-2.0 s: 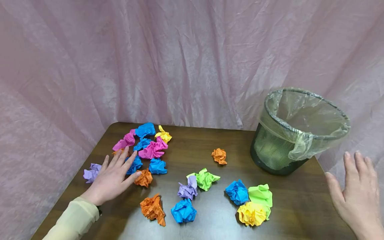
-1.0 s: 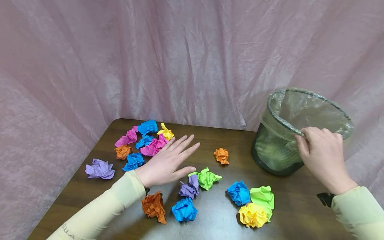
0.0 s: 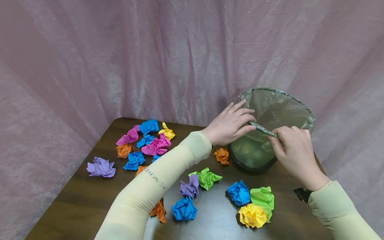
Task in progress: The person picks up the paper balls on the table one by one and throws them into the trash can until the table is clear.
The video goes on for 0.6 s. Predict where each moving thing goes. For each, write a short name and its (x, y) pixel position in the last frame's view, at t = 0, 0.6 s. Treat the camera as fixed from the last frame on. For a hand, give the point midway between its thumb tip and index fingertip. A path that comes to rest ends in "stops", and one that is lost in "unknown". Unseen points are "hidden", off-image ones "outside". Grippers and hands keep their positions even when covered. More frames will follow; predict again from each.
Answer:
black mesh trash can with plastic liner: (268, 130) (255, 129)
small orange paper ball: (222, 156) (214, 158)
left hand: (253, 124) (235, 127)
right hand: (267, 138) (253, 136)

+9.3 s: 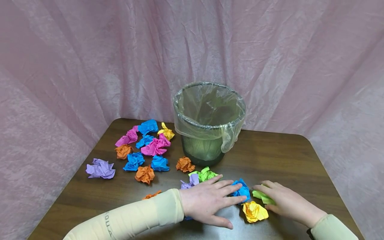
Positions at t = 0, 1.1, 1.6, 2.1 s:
lime green paper ball: (263, 197) (266, 187) (270, 166) (268, 144)
right hand: (256, 196) (262, 187) (267, 166) (266, 145)

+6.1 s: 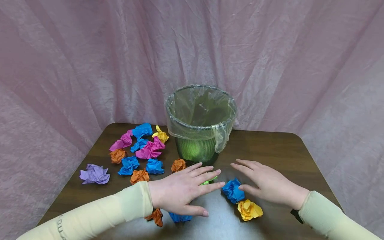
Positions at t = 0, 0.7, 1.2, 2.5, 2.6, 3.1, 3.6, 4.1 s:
blue paper ball: (233, 191) (231, 190) (228, 192) (236, 184) (236, 183) (245, 176) (256, 167) (258, 162)
left hand: (214, 197) (206, 203) (204, 202) unknown
right hand: (233, 176) (224, 187) (222, 192) (235, 184) (236, 184) (242, 178) (251, 170) (253, 164)

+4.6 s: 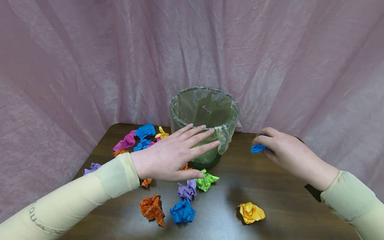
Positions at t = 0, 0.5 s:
blue paper ball: (259, 148) (255, 138)
left hand: (209, 159) (197, 137)
right hand: (255, 150) (253, 138)

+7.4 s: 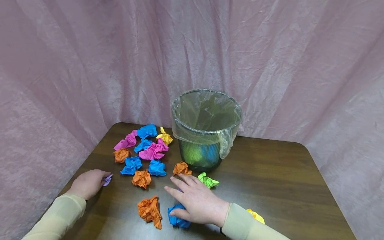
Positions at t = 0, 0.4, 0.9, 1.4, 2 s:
lavender paper ball: (106, 179) (103, 177) (110, 165) (119, 158) (132, 142)
left hand: (107, 177) (104, 173) (112, 162) (119, 155) (132, 145)
right hand: (166, 199) (164, 197) (164, 195) (164, 190) (166, 187)

